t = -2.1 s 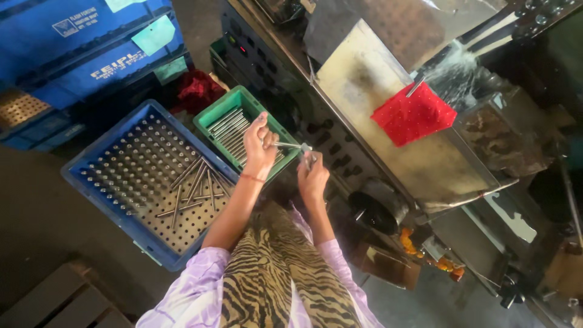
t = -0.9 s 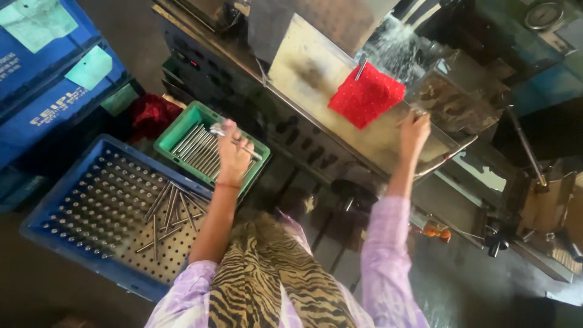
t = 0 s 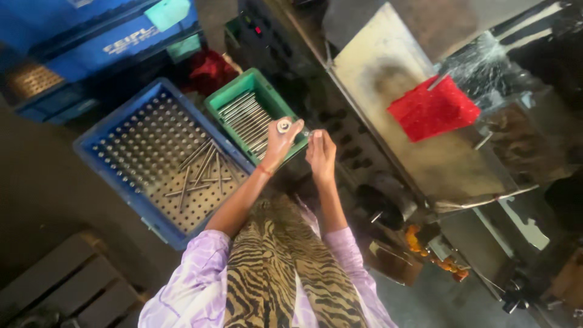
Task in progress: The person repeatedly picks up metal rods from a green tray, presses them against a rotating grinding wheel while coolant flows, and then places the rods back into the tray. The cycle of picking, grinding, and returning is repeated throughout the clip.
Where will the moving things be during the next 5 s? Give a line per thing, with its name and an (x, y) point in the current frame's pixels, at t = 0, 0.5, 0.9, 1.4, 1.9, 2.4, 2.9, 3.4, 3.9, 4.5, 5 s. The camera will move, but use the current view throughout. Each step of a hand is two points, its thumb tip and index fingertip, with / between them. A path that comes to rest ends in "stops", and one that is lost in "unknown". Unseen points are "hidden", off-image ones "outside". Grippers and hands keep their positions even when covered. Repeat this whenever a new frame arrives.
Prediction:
steel rod: (283, 128) (266, 129) (272, 149) hidden hidden hidden hidden hidden hidden hidden hidden
ring clamp with screw: (289, 128) (272, 127) (333, 118) (349, 165) (324, 154) (319, 146) (331, 151) (348, 144) (367, 153) (444, 149) (525, 125)
steel rod: (187, 190) (187, 190) (187, 190) (179, 190) (248, 142) (313, 153) (333, 158) (335, 169) (386, 154) (505, 127) outside
left hand: (302, 120)/(292, 135) (280, 116)/(276, 132) (282, 147)/(285, 143) (186, 193)/(182, 195) (260, 149)/(256, 147) (320, 155)/(323, 137) (334, 162)/(335, 146) (351, 140)/(351, 144) (377, 163)/(375, 153) (451, 160)/(452, 151) (535, 140)/(533, 131)
right hand: (319, 131)/(312, 140) (287, 129)/(289, 123) (347, 133)/(347, 127) (359, 176)/(360, 173) (336, 164)/(337, 160) (337, 160)/(338, 153) (364, 160)/(348, 168) (364, 162)/(365, 161) (384, 172)/(384, 170) (448, 196)/(446, 195) (531, 166)/(537, 163)

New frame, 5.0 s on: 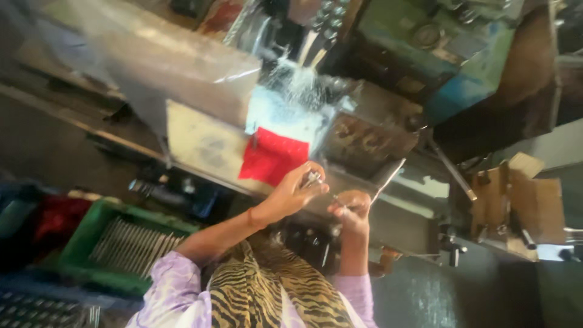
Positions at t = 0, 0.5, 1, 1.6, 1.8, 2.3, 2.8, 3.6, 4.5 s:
ring clamp with screw: (313, 179) (320, 81) (299, 72) (295, 68) (301, 65) (295, 59) (292, 62) (288, 60) hidden
steel rod: (308, 182) (325, 104) (308, 92) (308, 89) (312, 82) (314, 70) (309, 71) (307, 69) (325, 62)
ring clamp with screw: hidden hidden (289, 60) (291, 63) (299, 61) (294, 60) (291, 64) (283, 62) (306, 54)
left hand: (327, 188)/(323, 180) (333, 75)/(330, 79) (314, 65)/(308, 64) (308, 63)/(300, 61) (318, 61)/(309, 60) (315, 61)/(304, 57) (309, 61)/(295, 58) (305, 58)/(289, 53) (319, 61)/(314, 69)
right hand: (341, 208)/(348, 199) (460, 145)/(462, 148) (474, 162)/(468, 179) (477, 164)/(472, 180) (481, 162)/(475, 176) (480, 162)/(474, 174) (480, 163)/(474, 175) (476, 175)/(471, 186) (384, 250)/(378, 246)

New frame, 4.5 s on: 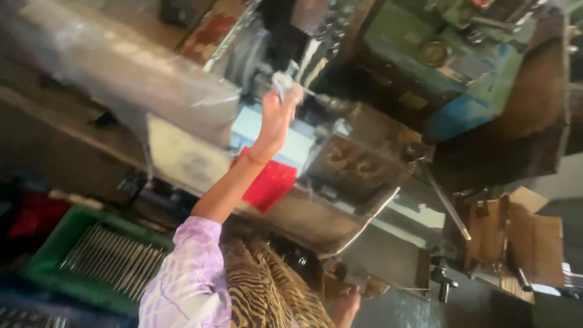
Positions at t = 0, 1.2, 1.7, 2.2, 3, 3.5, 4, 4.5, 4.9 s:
steel rod: (284, 94) (23, 303) (31, 320) outside (94, 324) hidden hidden hidden hidden
ring clamp with screw: (282, 80) (24, 301) (29, 319) outside (63, 307) (136, 320) outside outside outside
steel rod: hidden outside outside outside outside outside (99, 308) outside outside
left hand: (297, 88)/(292, 96) (37, 280)/(42, 298) (48, 301)/(50, 322) (44, 315)/outside (106, 326)/(107, 318) outside (78, 327)/(78, 314) outside outside
right hand: (362, 283)/(357, 277) (106, 282)/(108, 289) (126, 285)/(128, 294) (78, 296)/(83, 305) (92, 304)/(101, 291) (158, 318)/(162, 308) outside/(105, 322) (148, 323)/outside outside/(149, 327)

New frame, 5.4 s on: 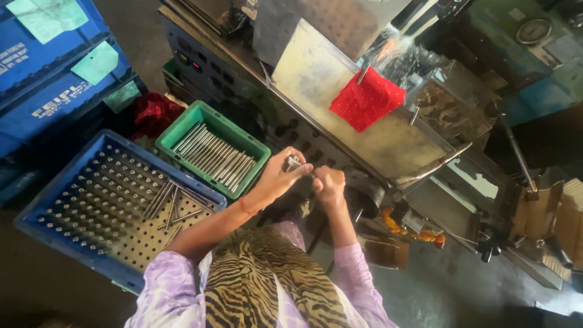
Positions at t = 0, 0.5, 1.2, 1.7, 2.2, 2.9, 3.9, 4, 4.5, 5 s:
ring clamp with screw: (295, 163) (313, 162) (312, 167) (277, 135) (395, 73) (408, 34) (400, 37) stops
steel rod: (287, 169) (291, 184) (299, 177) (259, 160) (378, 81) (414, 51) (405, 54) (405, 54) (405, 56) (408, 51)
long metal tailstock lever: (519, 155) (519, 155) (519, 155) (519, 155) (519, 155) (522, 143) (527, 136) (527, 135) (531, 134) (532, 131)
left hand: (311, 167)/(305, 163) (320, 163)/(316, 162) (323, 168)/(316, 170) (282, 135)/(278, 136) (399, 77)/(396, 80) (418, 24)/(416, 28) (411, 27)/(405, 29) stops
right hand: (314, 178)/(315, 173) (321, 191)/(321, 194) (321, 198)/(317, 200) (344, 164)/(355, 171) (505, 124)/(503, 120) (545, 154)/(536, 171) stops

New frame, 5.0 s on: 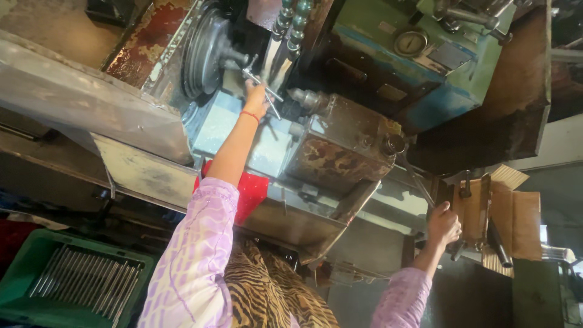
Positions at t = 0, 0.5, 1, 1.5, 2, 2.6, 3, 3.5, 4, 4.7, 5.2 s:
ring clamp with screw: (250, 73) (266, 58) (253, 74) (246, 73) (247, 71) (244, 71) (245, 72) (242, 61) (132, 224) outside outside
steel rod: (264, 87) (284, 78) (270, 88) (265, 84) (265, 83) (263, 82) (261, 83) (256, 95) (139, 221) (31, 327) outside
ring clamp with screw: (256, 86) (273, 59) (256, 72) (245, 67) (245, 65) (240, 63) (240, 64) hidden hidden hidden hidden
steel rod: (271, 104) (290, 79) (276, 88) (269, 82) (268, 80) (264, 78) (265, 78) (270, 82) (270, 82) hidden hidden
left hand: (267, 76)/(260, 74) (288, 68)/(275, 59) (274, 76)/(255, 69) (270, 75)/(251, 69) (270, 70)/(248, 64) (268, 64)/(243, 58) (268, 67)/(243, 60) (260, 70)/(259, 73) (157, 213)/(141, 219) (47, 304)/(49, 327) outside
right hand: (447, 199)/(441, 211) (454, 196)/(447, 208) (454, 195)/(445, 207) (455, 194)/(444, 209) (456, 194)/(444, 209) (444, 201)/(439, 214) (445, 201)/(444, 209) (357, 282)/(346, 279) (318, 278)/(311, 277) (77, 301)/(79, 308) outside

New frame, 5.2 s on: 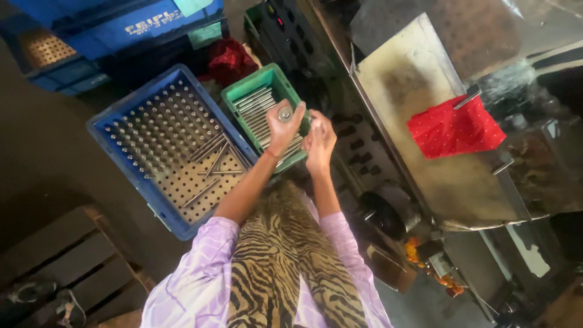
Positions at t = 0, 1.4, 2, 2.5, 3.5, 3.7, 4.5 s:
ring clamp with screw: (291, 115) (344, 159) (319, 148) (329, 175) (347, 183) (356, 181) (349, 181)
steel rod: hidden (239, 155) (308, 152) (319, 178) (339, 186) (331, 193) (320, 197)
left hand: (306, 102)/(296, 118) (243, 143)/(240, 149) (314, 157)/(317, 138) (327, 187)/(332, 169) (357, 198)/(355, 190) (362, 195)/(360, 187) (351, 186)/(348, 185)
right hand: (318, 121)/(311, 114) (356, 171)/(354, 167) (340, 163)/(336, 157) (348, 171)/(335, 183) (359, 204)/(360, 204) (359, 219)/(363, 218) (355, 204)/(354, 209)

